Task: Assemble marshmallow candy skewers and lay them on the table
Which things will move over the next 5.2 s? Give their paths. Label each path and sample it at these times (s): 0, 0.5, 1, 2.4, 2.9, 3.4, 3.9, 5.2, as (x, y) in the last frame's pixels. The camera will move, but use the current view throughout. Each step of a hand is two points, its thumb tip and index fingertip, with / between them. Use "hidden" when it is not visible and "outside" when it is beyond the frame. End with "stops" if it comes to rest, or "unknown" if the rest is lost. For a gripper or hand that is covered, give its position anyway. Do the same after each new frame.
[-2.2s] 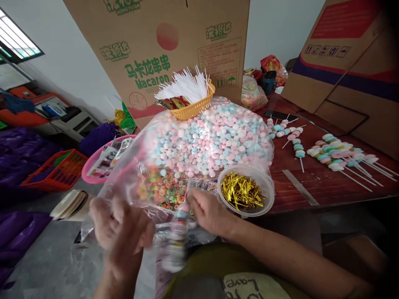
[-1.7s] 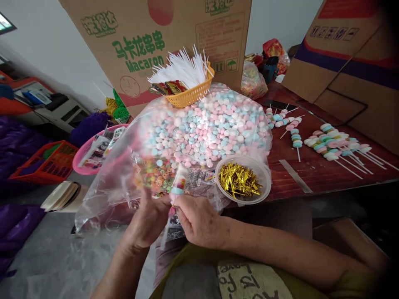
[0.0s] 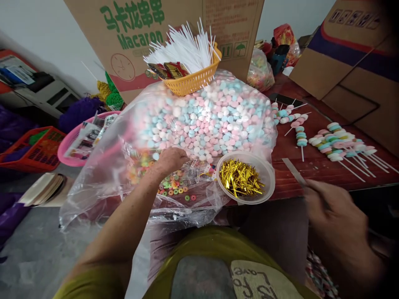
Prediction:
blue, white and orange marshmallow skewer: (301, 136) (301, 136) (301, 136) (301, 136) (301, 136) (303, 131) (302, 136) (267, 176)
clear printed candy wrapper: hidden (205, 165) (241, 165) (245, 163) (249, 164) (234, 158) (228, 164) (223, 174)
left hand: (189, 159)/(185, 165) (192, 166)/(187, 153) (246, 171)/(242, 172) (248, 164)/(243, 170) (249, 168)/(247, 177) (223, 164)/(229, 161) (217, 168)/(225, 166) (211, 178)/(217, 178)

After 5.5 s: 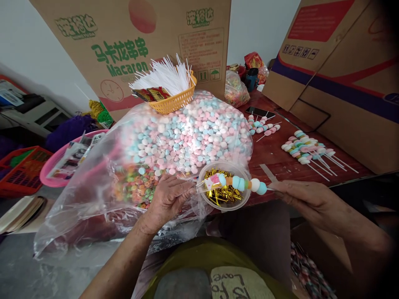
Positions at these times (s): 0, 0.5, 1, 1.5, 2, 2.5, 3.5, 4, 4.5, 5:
blue, white and orange marshmallow skewer: (241, 184) (237, 187) (252, 173) (240, 191) (221, 196) (214, 199) (197, 227) (188, 241) (177, 247) (177, 227)
clear printed candy wrapper: (201, 185) (200, 187) (200, 187) (202, 189) (206, 200) (209, 200) (200, 221) (195, 237) (183, 249) (182, 227)
left hand: (192, 192)/(197, 188) (189, 190)/(193, 187) (187, 190)/(193, 188) (191, 191)/(197, 186) (215, 216)/(210, 204) (224, 214)/(219, 203) (211, 204)/(213, 211) (212, 223)/(213, 233) (212, 241)/(201, 264) (199, 218)/(205, 215)
right hand: (280, 195)/(266, 189) (273, 195)/(260, 190) (290, 192)/(282, 182) (283, 203)/(267, 196) unknown

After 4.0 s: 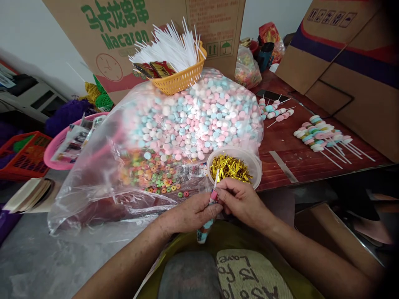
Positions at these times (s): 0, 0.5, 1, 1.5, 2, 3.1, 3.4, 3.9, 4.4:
blue, white and orange marshmallow skewer: (206, 223) (197, 231) (194, 211) (192, 198) (191, 199) (193, 196) (195, 196) (201, 204) (200, 211)
clear printed candy wrapper: (208, 218) (197, 230) (194, 210) (192, 196) (192, 196) (194, 193) (196, 193) (202, 202) (201, 210)
gold twist tie: hidden hidden hidden hidden hidden hidden (220, 167) (207, 177) (207, 190)
left hand: (226, 206)/(225, 216) (230, 223)/(218, 244) (211, 201)/(217, 198) (199, 179)/(197, 179) (200, 180)/(198, 180) (204, 179)/(201, 181) (204, 175)/(201, 175) (207, 181)/(207, 187) (207, 193)/(211, 190)
right hand: (218, 186)/(221, 197) (223, 224)/(208, 207) (220, 193)/(226, 212) (218, 181)/(218, 185) (223, 168)/(221, 172) (220, 167)/(223, 172) (221, 169)/(223, 179) (208, 179)/(203, 158) (209, 194)/(208, 201)

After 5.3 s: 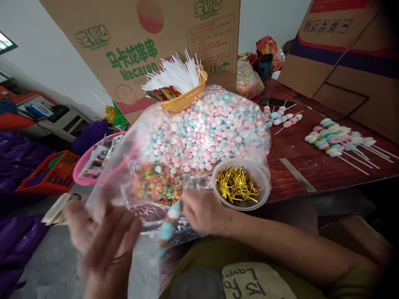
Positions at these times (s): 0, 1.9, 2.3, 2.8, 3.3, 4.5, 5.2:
clear printed candy wrapper: hidden hidden hidden (191, 169) (200, 171) (161, 161) (132, 162)
clear printed candy wrapper: hidden hidden hidden hidden (187, 223) hidden (166, 238)

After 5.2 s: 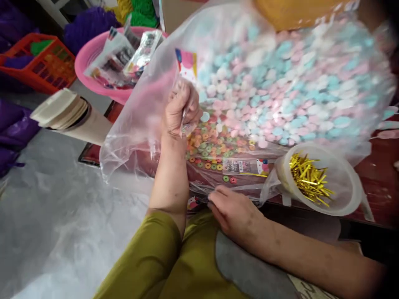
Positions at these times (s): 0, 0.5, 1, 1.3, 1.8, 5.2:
clear tub of gold twist ties: (318, 179) (318, 179) (318, 179) (295, 179) (317, 181) (317, 181)
clear printed candy wrapper: (186, 83) (186, 62) (252, 147) (253, 153) (306, 166) (312, 189)
clear printed candy wrapper: (196, 202) (201, 206) (261, 162) (297, 135) stops
left hand: (189, 80)/(187, 101) (197, 64)/(191, 84) (254, 150)/(251, 156) (253, 152)/(249, 158) (313, 169)/(289, 178) (319, 200)/(308, 181)
right hand: (212, 209)/(208, 208) (216, 208)/(222, 218) unknown

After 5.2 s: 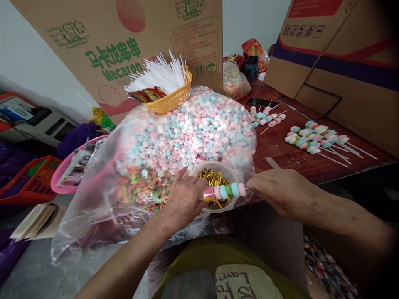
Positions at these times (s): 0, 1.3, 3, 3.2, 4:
pink, blue and green marshmallow skewer: (223, 192) (212, 207) (208, 197) (209, 204) (201, 201)
clear printed candy wrapper: (207, 195) (204, 212) (200, 204) (186, 225) hidden
left hand: (212, 201)/(205, 190) (216, 231)/(222, 184) (214, 225)/(209, 194) (223, 240)/(223, 207) unknown
right hand: (261, 187)/(255, 192) (231, 203)/(226, 205) (230, 192)/(229, 192) (229, 203)/(226, 202) (228, 190)/(223, 193)

